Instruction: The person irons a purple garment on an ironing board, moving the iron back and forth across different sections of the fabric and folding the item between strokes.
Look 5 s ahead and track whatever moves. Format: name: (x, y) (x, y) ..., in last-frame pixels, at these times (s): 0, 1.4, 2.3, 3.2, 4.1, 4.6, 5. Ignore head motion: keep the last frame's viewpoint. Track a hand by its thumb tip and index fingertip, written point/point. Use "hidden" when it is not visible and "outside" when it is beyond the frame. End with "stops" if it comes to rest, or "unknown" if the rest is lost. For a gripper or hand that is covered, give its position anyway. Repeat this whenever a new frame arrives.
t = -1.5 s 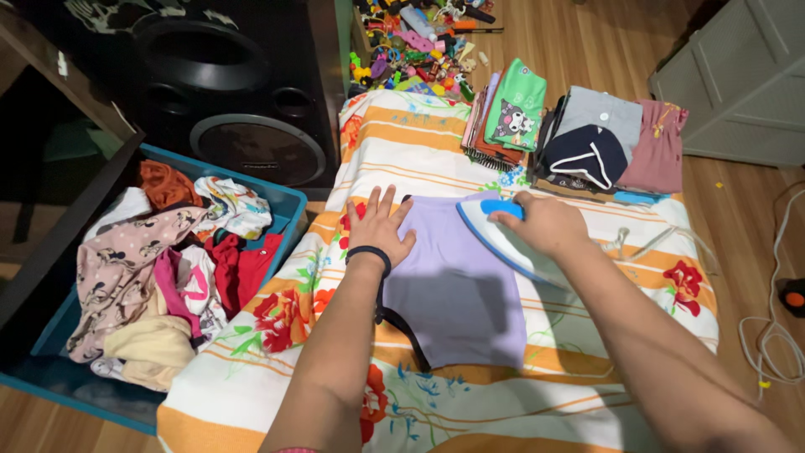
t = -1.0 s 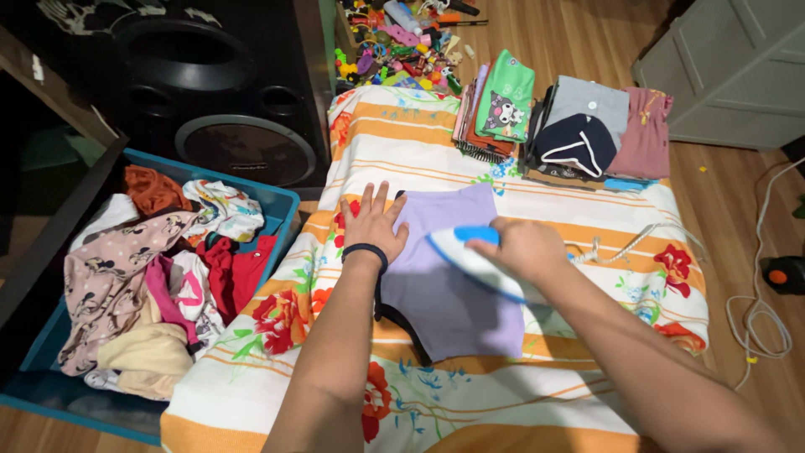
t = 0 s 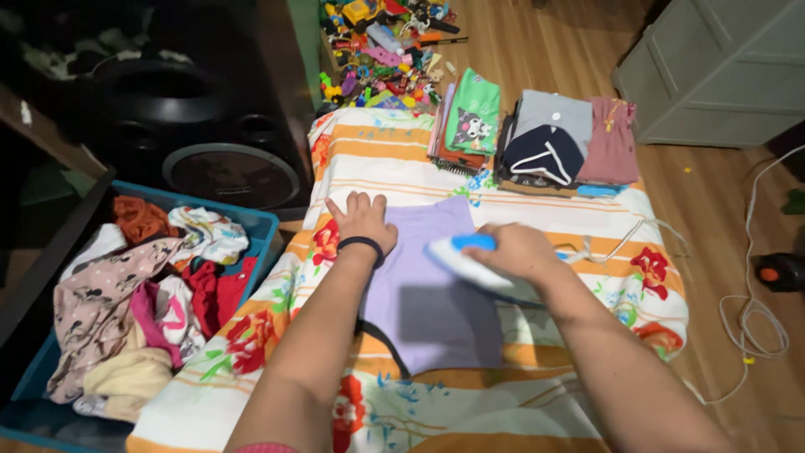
blue and white clothes iron: (488, 266) (488, 219) (453, 219) (505, 231) (454, 248) (449, 250) (410, 260)
purple garment with black trim: (430, 287) (424, 284) (421, 290) (421, 291) (415, 294) (411, 294) (412, 301)
left hand: (390, 228)/(379, 200) (381, 206)/(369, 217) (372, 206)/(368, 215) (371, 233)/(363, 234) (347, 253)/(336, 252) (335, 247)/(332, 243) (333, 251)/(336, 246)
right hand: (466, 256)/(479, 241) (452, 217)/(482, 206) (411, 210)/(443, 201) (469, 207)/(502, 207) (410, 234)/(443, 223) (406, 233)/(442, 225) (369, 260)/(404, 242)

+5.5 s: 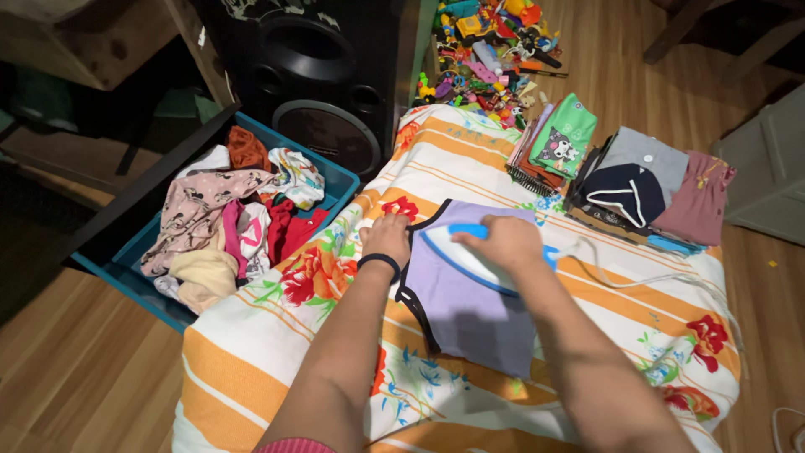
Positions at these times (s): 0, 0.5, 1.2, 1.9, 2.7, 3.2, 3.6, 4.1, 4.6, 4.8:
blue and white clothes iron: (488, 253) (508, 252) (486, 248) (494, 246) (518, 248) (547, 259) (548, 266) (489, 259) (483, 266) (481, 279)
right hand: (455, 242)/(488, 238) (476, 230)/(510, 233) (454, 234)/(487, 233) (465, 225)/(498, 228) (487, 214)/(521, 223) (524, 216)/(557, 235) (523, 233)/(555, 245) (456, 246)/(489, 244) (448, 253)/(480, 249) (445, 274)/(475, 263)

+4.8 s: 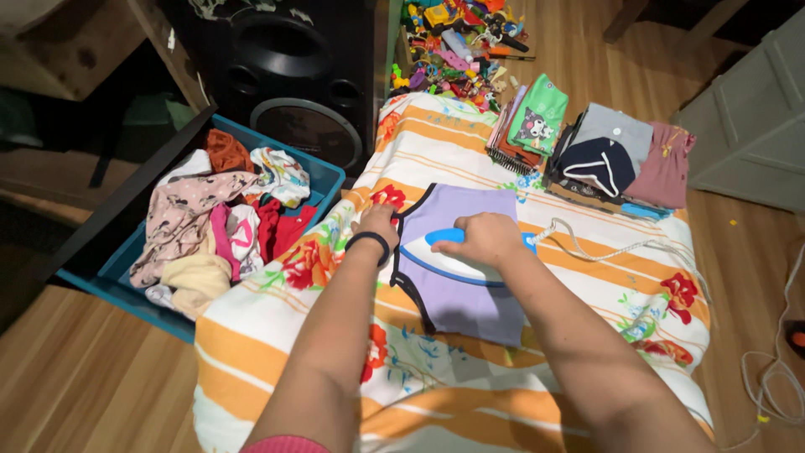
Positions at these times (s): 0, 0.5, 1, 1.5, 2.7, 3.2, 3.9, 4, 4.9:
blue and white clothes iron: (468, 254) (473, 276) (501, 278) (488, 289) (498, 314) (531, 294) (573, 289) (579, 291) (597, 291)
purple garment with black trim: (459, 272) (458, 249) (456, 262) stops
left hand: (390, 226)/(395, 210) (393, 266)/(383, 255) (400, 272)/(386, 272) (402, 270)/(384, 270) (402, 277)/(386, 271) (402, 278)/(385, 270) (397, 279)/(384, 267) (391, 270)/(383, 256) (405, 274)/(406, 266)
right hand: (434, 252)/(461, 240) (434, 280)/(461, 258) (465, 248)/(499, 253) (452, 285)/(482, 268) (460, 331)/(487, 310) (496, 271)/(531, 271) (538, 260)/(571, 265) (542, 256)/(576, 262) (492, 327)/(494, 321)

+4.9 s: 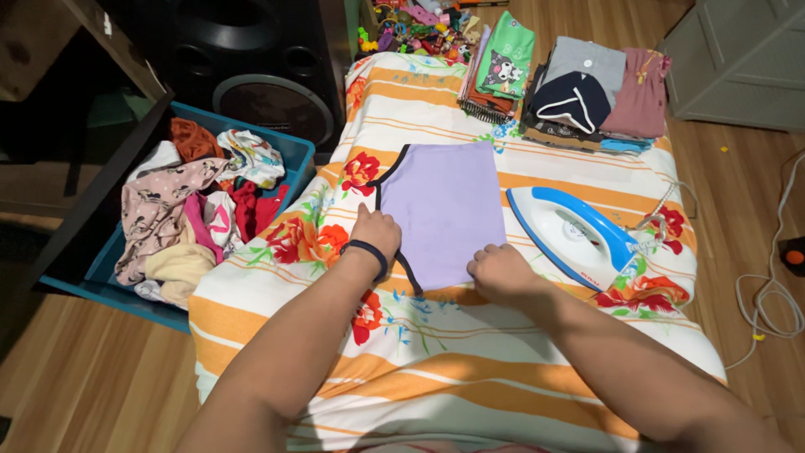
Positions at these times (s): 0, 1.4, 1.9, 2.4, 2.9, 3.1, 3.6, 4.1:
blue and white clothes iron: (572, 234) (572, 234) (572, 234) (567, 233) (553, 217) (518, 233) (495, 230) (510, 229)
purple garment with black trim: (440, 216) (441, 191) (442, 194) (439, 196) (439, 196) (441, 192) stops
left hand: (387, 241)/(388, 233) (392, 223)/(385, 223) (420, 225)/(409, 205) (509, 260)/(496, 220) (418, 205)/(409, 188) (419, 200)/(413, 195) (422, 201)/(411, 200) (426, 211)/(407, 202)
right hand: (478, 282)/(480, 276) (498, 224)/(511, 198) (515, 194)/(530, 168) (548, 209)/(569, 195) (524, 191)/(556, 186) (487, 224)/(511, 212) (459, 226)/(487, 211) (477, 223)/(502, 212)

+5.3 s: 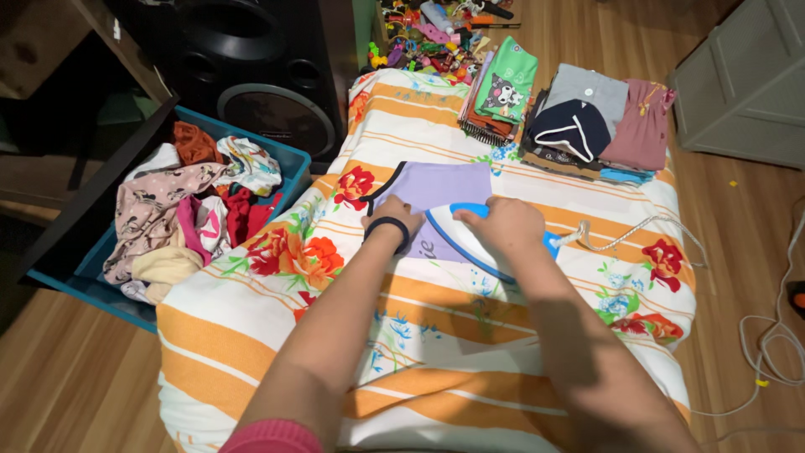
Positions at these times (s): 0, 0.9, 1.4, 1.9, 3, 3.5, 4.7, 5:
blue and white clothes iron: (493, 239) (515, 243) (495, 250) (476, 249) (475, 246) (451, 248) (436, 251) (461, 240)
left hand: (424, 215)/(401, 207) (421, 231)/(423, 219) (406, 263)/(395, 226) (366, 251)/(370, 240) (389, 239)/(376, 237) (383, 248)/(376, 237) stops
right hand: (454, 217)/(490, 221) (482, 234)/(513, 220) (460, 239)/(495, 237) (439, 241)/(470, 222) (441, 213)/(476, 209) (433, 192)/(444, 184) (440, 201)/(443, 196) (440, 199)/(452, 185)

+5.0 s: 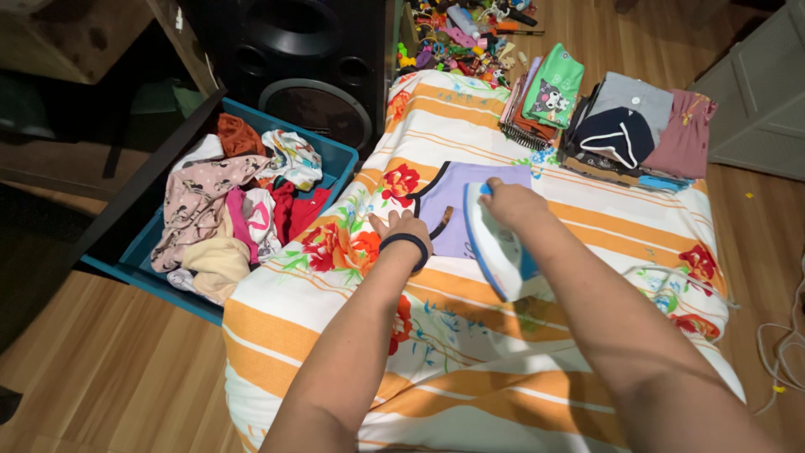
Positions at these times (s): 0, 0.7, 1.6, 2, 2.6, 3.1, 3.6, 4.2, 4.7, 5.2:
blue and white clothes iron: (499, 240) (563, 241) (533, 206) (541, 192) (526, 189) (567, 189) (600, 202) stops
purple garment with black trim: (465, 208) (465, 208) (465, 208) (465, 208) (465, 208) (465, 208) (482, 214) (487, 220) (485, 229) (483, 231)
left hand: (422, 246)/(417, 237) (418, 248)/(413, 241) (471, 241)/(456, 208) (471, 242)/(458, 207) (477, 244)/(459, 206) (493, 223)/(469, 188) (463, 174)/(454, 157) (459, 183)/(470, 172) (445, 223)/(450, 214) (451, 236)/(447, 229)
right hand: (482, 199)/(492, 185) (535, 215)/(535, 195) (506, 197)/(517, 178) (514, 171)/(528, 158) (493, 177)/(506, 159) (537, 170)/(556, 157) (575, 179)/(591, 158) (536, 190)/(532, 184) (533, 240)/(527, 228) (527, 252)/(527, 233)

